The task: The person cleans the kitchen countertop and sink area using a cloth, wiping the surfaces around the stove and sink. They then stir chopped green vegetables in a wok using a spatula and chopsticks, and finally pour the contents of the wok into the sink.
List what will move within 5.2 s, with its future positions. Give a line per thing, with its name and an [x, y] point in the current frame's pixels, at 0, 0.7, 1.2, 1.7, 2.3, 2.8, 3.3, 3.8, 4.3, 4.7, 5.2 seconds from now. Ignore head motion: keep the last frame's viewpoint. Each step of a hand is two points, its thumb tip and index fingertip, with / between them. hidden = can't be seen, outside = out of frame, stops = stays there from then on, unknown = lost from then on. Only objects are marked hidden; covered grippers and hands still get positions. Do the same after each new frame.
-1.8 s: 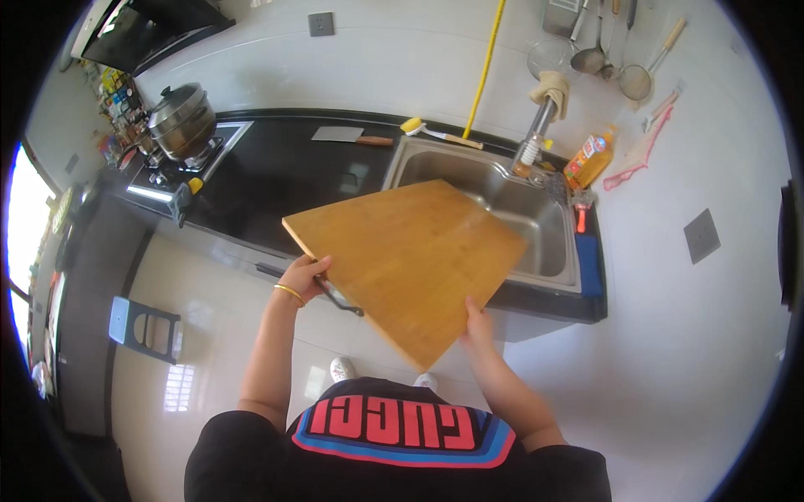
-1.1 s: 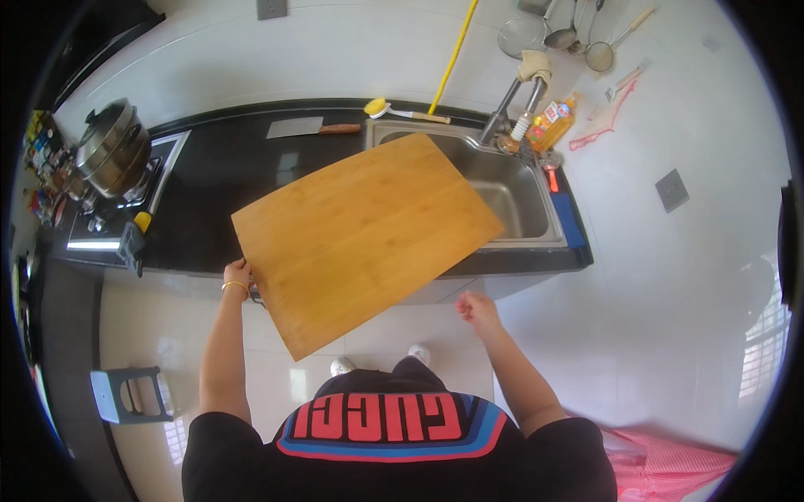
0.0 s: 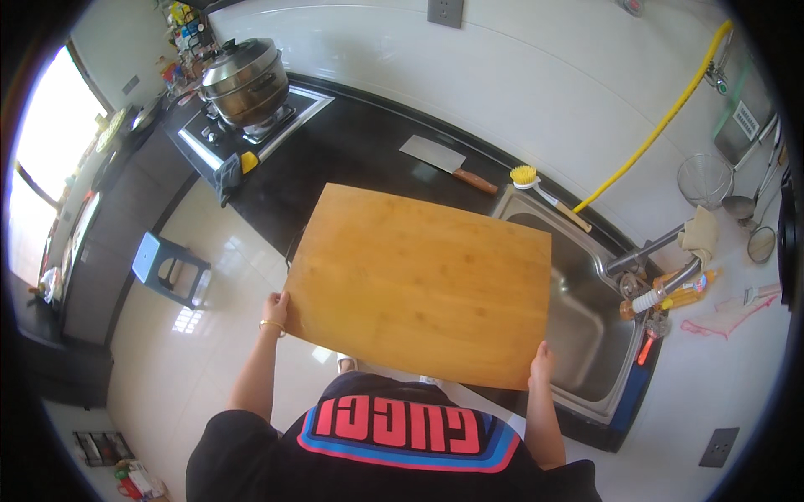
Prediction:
wooden cutting board: [421, 282] [397, 268] [399, 268] [397, 264] [380, 231] [378, 212] [385, 186] stops
cleaver with wooden handle: [446, 162] [445, 163] [451, 207] [420, 170] stops
gray and yellow cloth: [232, 173] [232, 173] [232, 173] [232, 173] [232, 173] [232, 173] [232, 173] [232, 173] [236, 174] [299, 188] [429, 266]
left hand: [287, 292]/[283, 297] [268, 273]/[261, 275] [268, 287]/[263, 287] [273, 283]/[269, 286] [273, 237]/[257, 233] [284, 228]/[259, 211] [292, 197]/[269, 173] [297, 195]/[277, 168] [242, 187]/[235, 174] [291, 186]/[304, 185] [416, 259]/[428, 231]
right hand: [546, 341]/[539, 343] [468, 192]/[478, 174] [476, 240]/[481, 228] [504, 351]/[510, 347] [459, 321]/[479, 320] [441, 300]/[472, 300] [436, 262]/[468, 262] [443, 270]/[472, 270] [446, 268]/[476, 270] [394, 235]/[411, 235] [437, 287]/[443, 276]

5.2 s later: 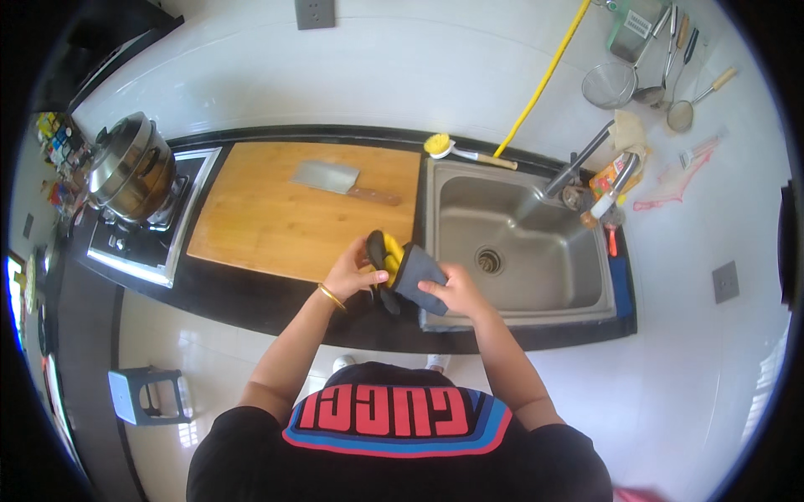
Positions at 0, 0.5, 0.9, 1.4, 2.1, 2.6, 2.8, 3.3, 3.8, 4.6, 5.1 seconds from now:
gray and yellow cloth: [404, 272] [511, 235] [521, 253] [506, 253] [508, 269] [509, 274] [517, 277] [520, 279] [462, 170] [499, 171] [521, 193]
yellow dish brush: [469, 154] [469, 154] [469, 154] [469, 154] [469, 154] [469, 154] [467, 158] [447, 171] [393, 200] [392, 186] [415, 175]
left hand: [385, 271]/[381, 239] [459, 266]/[462, 252] [496, 233]/[507, 235] [445, 228]/[458, 230] [452, 269]/[439, 268] [504, 244]/[490, 251] [475, 179]/[475, 167] [444, 182]/[454, 175] [392, 219]/[399, 207] [398, 217]/[394, 200] [420, 197]/[415, 180]
right hand: [419, 287]/[417, 274] [517, 254]/[507, 235] [508, 257]/[494, 259] [545, 272]/[525, 260] [546, 269]/[545, 266] [511, 284]/[509, 278] [523, 287]/[520, 283] [529, 286]/[528, 284] [471, 177]/[465, 183] [474, 175]/[478, 162] [524, 173]/[532, 171]

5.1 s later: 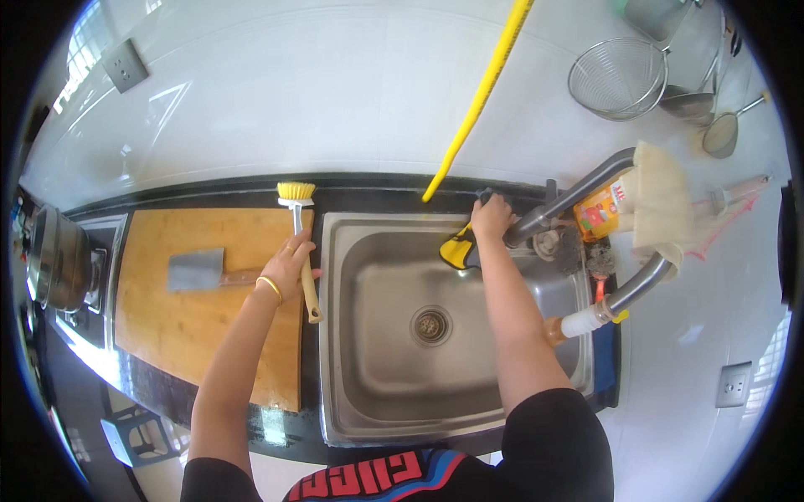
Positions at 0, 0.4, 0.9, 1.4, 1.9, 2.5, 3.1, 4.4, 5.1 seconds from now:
cleaver with wooden handle: [211, 272] [211, 272] [209, 267] [197, 233] [197, 233] [197, 233] [197, 233] [197, 233] hidden
gray and yellow cloth: [472, 236] [416, 224] [347, 256] [341, 393] [346, 399] [322, 396] [273, 403] [122, 365] [87, 342]
yellow dish brush: [301, 248] [284, 249] [278, 244] [278, 244] [278, 244] [278, 244] [278, 244] [278, 244] hidden
left hand: [318, 271]/[311, 247] [294, 291]/[292, 244] [265, 274]/[266, 259] [258, 392]/[260, 348] [259, 387]/[255, 347] [263, 389]/[241, 349] [241, 385]/[236, 375] [130, 383]/[120, 368] [92, 358]/[87, 346]
right hand: [480, 202]/[492, 199] [406, 222]/[411, 210] [320, 279]/[320, 257] [331, 417]/[323, 399] [338, 422]/[327, 405] [331, 414]/[322, 396] [300, 376]/[316, 350] [133, 383]/[118, 366] [97, 362]/[83, 344]

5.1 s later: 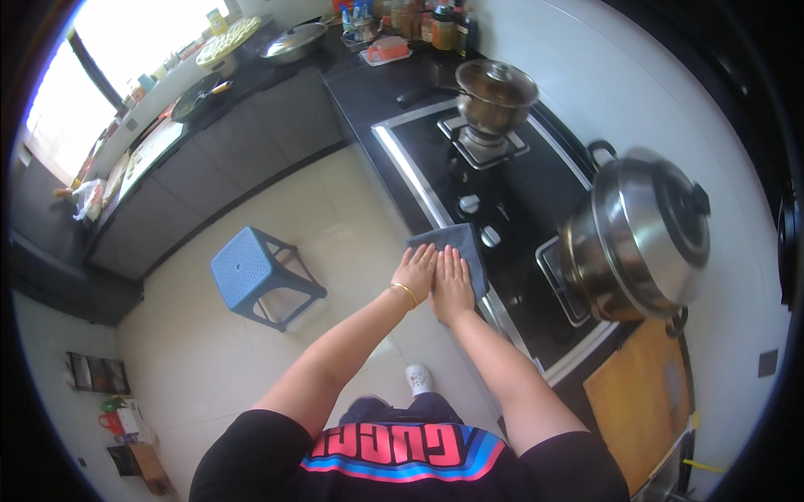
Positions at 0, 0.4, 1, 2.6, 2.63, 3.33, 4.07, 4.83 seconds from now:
gray and yellow cloth: [448, 256] [402, 178] [367, 118] [477, 98] [472, 99] [373, 109] [414, 146] [395, 124]
right hand: [433, 289]/[444, 253] [389, 202]/[400, 169] [356, 123]/[367, 108] [466, 93]/[486, 90] [460, 95]/[480, 92] [351, 110]/[374, 102] [399, 144]/[430, 137] [383, 127]/[409, 113]

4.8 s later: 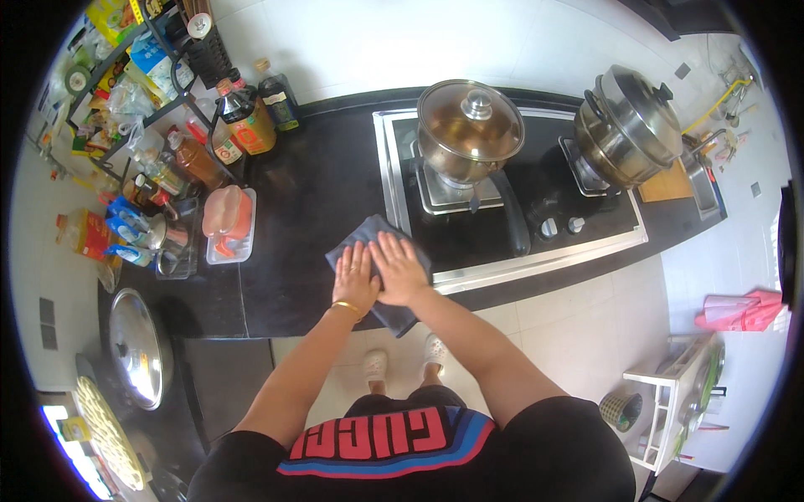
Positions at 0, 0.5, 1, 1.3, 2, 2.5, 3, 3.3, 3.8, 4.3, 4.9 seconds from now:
gray and yellow cloth: [379, 267] [371, 292] [392, 244] [380, 196] [352, 177] [332, 292] [328, 315] [315, 276] [339, 215] [329, 143] [288, 292]
left hand: [376, 279]/[366, 247] [367, 317]/[362, 285] [387, 242]/[391, 216] [374, 190]/[380, 169] [346, 176]/[340, 156] [333, 297]/[324, 267] [322, 334]/[324, 314] [298, 270]/[300, 254] [311, 214]/[316, 207] [313, 166]/[325, 145] [278, 318]/[283, 295]
right hand: [378, 284]/[377, 242] [367, 323]/[372, 286] [387, 242]/[399, 216] [375, 190]/[387, 167] [348, 176]/[347, 152] [330, 301]/[330, 268] [351, 341]/[342, 324] [332, 283]/[321, 260] [352, 213]/[340, 200] [362, 156]/[333, 140] [306, 309]/[291, 293]

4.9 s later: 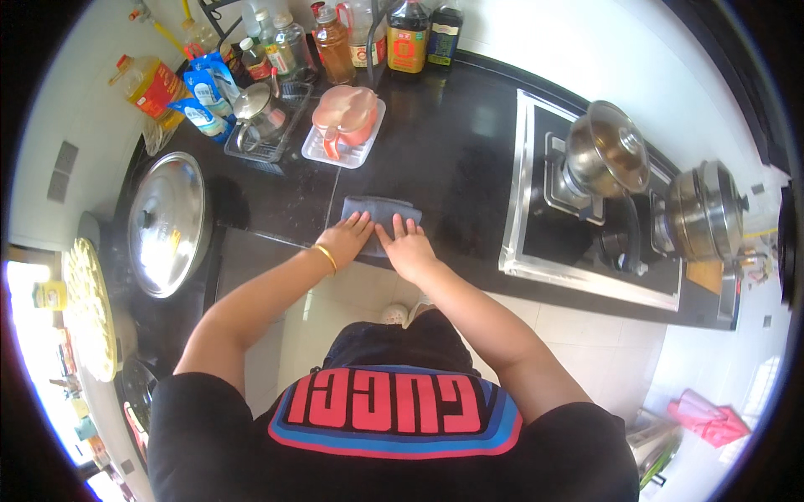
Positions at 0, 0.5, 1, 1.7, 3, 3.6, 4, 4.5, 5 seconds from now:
gray and yellow cloth: [379, 220] [466, 277] [509, 274] [616, 299] [671, 308] [691, 297] [703, 309] [714, 324] [724, 322]
left hand: [355, 243]/[370, 221] [434, 279]/[453, 264] [484, 299]/[507, 276] unknown
right hand: [395, 244]/[381, 221] [486, 283]/[478, 268] [519, 304]/[520, 281] [615, 322]/[620, 304] [670, 327]/[675, 313] [688, 312]/[692, 299] [701, 324]/[705, 312] [712, 338]/[715, 328] [724, 334]/[726, 324]

